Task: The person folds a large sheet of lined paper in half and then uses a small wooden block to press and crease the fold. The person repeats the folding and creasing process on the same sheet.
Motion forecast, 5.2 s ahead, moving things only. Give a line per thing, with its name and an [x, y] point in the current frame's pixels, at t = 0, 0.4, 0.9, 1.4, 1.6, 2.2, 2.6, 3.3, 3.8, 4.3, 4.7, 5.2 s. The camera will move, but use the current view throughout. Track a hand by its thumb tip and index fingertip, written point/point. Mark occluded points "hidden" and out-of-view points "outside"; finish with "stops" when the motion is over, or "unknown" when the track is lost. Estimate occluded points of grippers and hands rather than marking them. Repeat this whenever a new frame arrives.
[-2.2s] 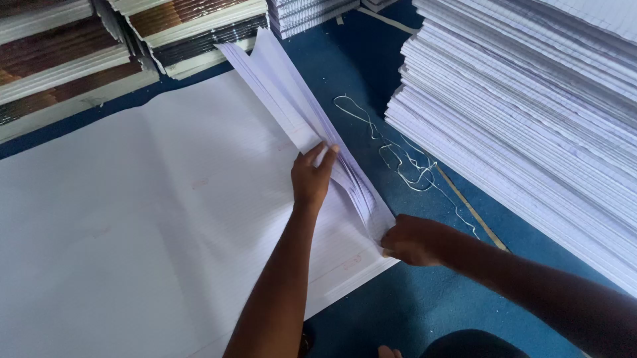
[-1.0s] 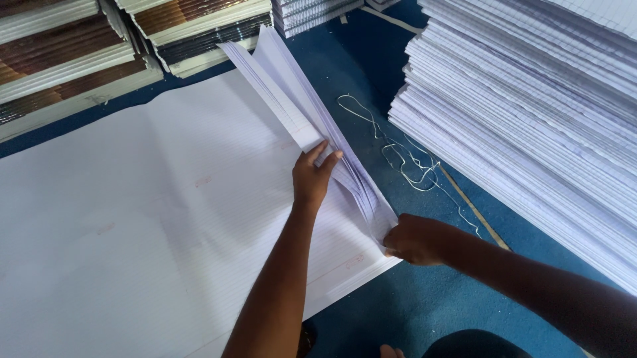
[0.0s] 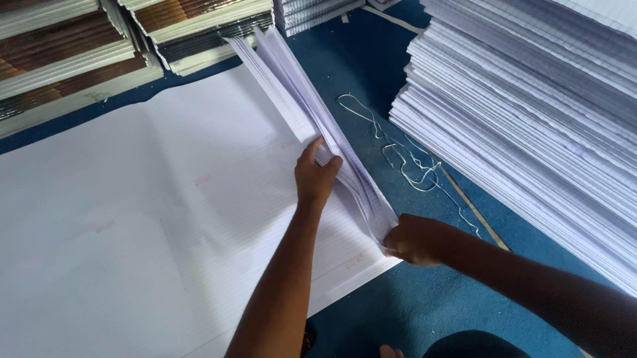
left hand: [339, 158]/[321, 136] [340, 150]/[332, 136] [340, 152]/[328, 138] [329, 150]/[321, 150] [325, 152]/[317, 131] [349, 150]/[328, 139] [348, 151]/[328, 140] [345, 153]/[328, 139] [340, 157]/[329, 141] [341, 160]/[327, 128] [343, 149]/[331, 141] [338, 154]/[329, 140]

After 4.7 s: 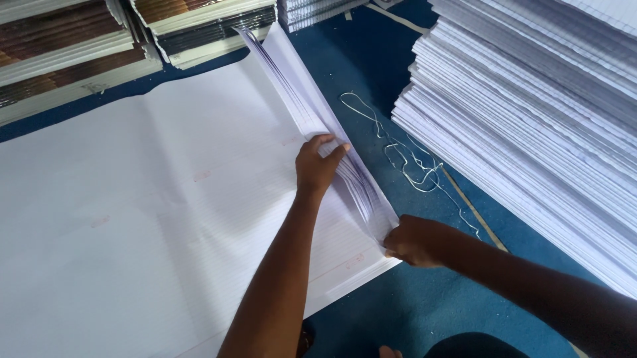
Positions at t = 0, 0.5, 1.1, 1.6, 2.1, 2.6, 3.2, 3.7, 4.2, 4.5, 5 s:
left hand: [346, 147]/[333, 138] [341, 152]/[332, 138] [337, 153]/[331, 137] [334, 153]/[329, 134] [329, 155]/[332, 138] [326, 155]/[325, 138] [340, 149]/[331, 143] [353, 155]/[333, 144] stops

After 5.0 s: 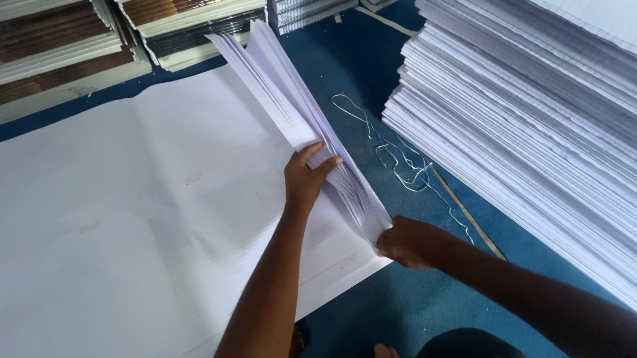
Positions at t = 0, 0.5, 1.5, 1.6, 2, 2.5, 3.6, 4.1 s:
stack of large white lined paper sheets: [193, 200] [193, 201] [192, 202] [192, 202] [192, 202] [193, 201] [189, 202] [181, 212]
left hand: [341, 160]/[323, 147] [338, 160]/[323, 146] [333, 150]/[325, 144] [334, 150]/[324, 144] [332, 152]/[325, 145] [318, 157]/[318, 162] [317, 151]/[307, 140] [373, 256]/[355, 224]
right hand: [391, 263]/[383, 248] [388, 262]/[384, 249] [385, 261]/[385, 252] [387, 262]/[385, 252] [390, 262]/[385, 251] [373, 260]/[401, 241] [361, 189]/[369, 172] [372, 208]/[375, 199]

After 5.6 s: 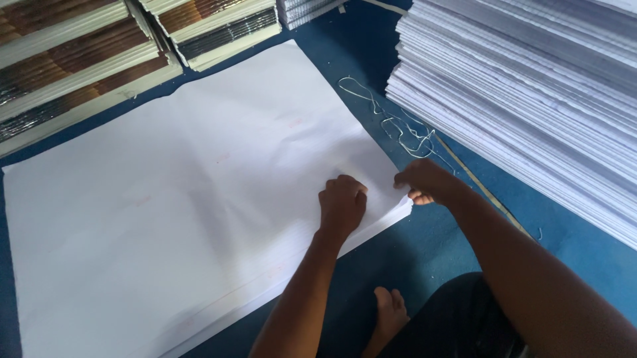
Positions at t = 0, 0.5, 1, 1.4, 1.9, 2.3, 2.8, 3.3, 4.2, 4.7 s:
stack of large white lined paper sheets: [211, 189] [214, 183] [215, 180] stops
left hand: [361, 192]/[363, 192] [361, 170]/[363, 166] [356, 150]/[342, 140] [330, 139]/[326, 135] [296, 135]/[309, 134] [281, 141]/[305, 134] [314, 123]/[322, 120] [333, 129]/[317, 123] [333, 133]/[317, 124] [343, 140]/[308, 117]
right hand: [397, 183]/[401, 185] [401, 193]/[407, 210] [400, 189]/[410, 207] [396, 205]/[408, 204] [397, 218]/[393, 211] [391, 219]/[389, 215] stops

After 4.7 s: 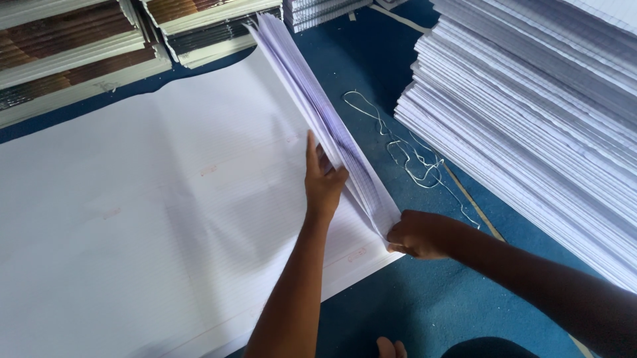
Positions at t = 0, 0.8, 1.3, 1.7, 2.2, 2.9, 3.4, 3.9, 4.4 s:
left hand: [349, 166]/[312, 137] [346, 161]/[338, 145] [344, 163]/[336, 144] [341, 166]/[340, 147] [351, 161]/[341, 149] [348, 162]/[343, 149] [348, 169]/[331, 139] [353, 158]/[341, 150] [352, 160]/[340, 149]

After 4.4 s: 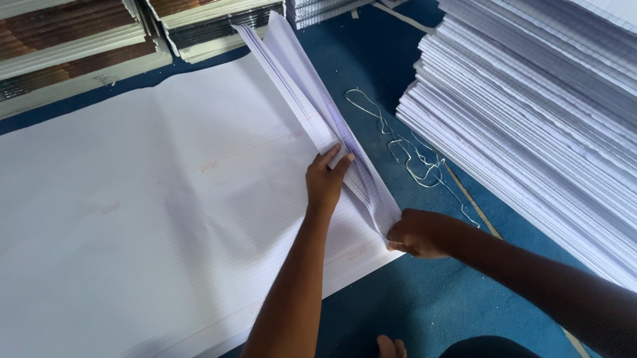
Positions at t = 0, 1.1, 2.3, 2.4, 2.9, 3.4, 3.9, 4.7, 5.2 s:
left hand: [352, 157]/[340, 147] [351, 158]/[340, 148] [351, 159]/[338, 146] [350, 158]/[338, 146] [347, 160]/[321, 131] [349, 152]/[344, 151] [349, 155]/[343, 149] [341, 152]/[337, 141] [345, 151]/[338, 142]

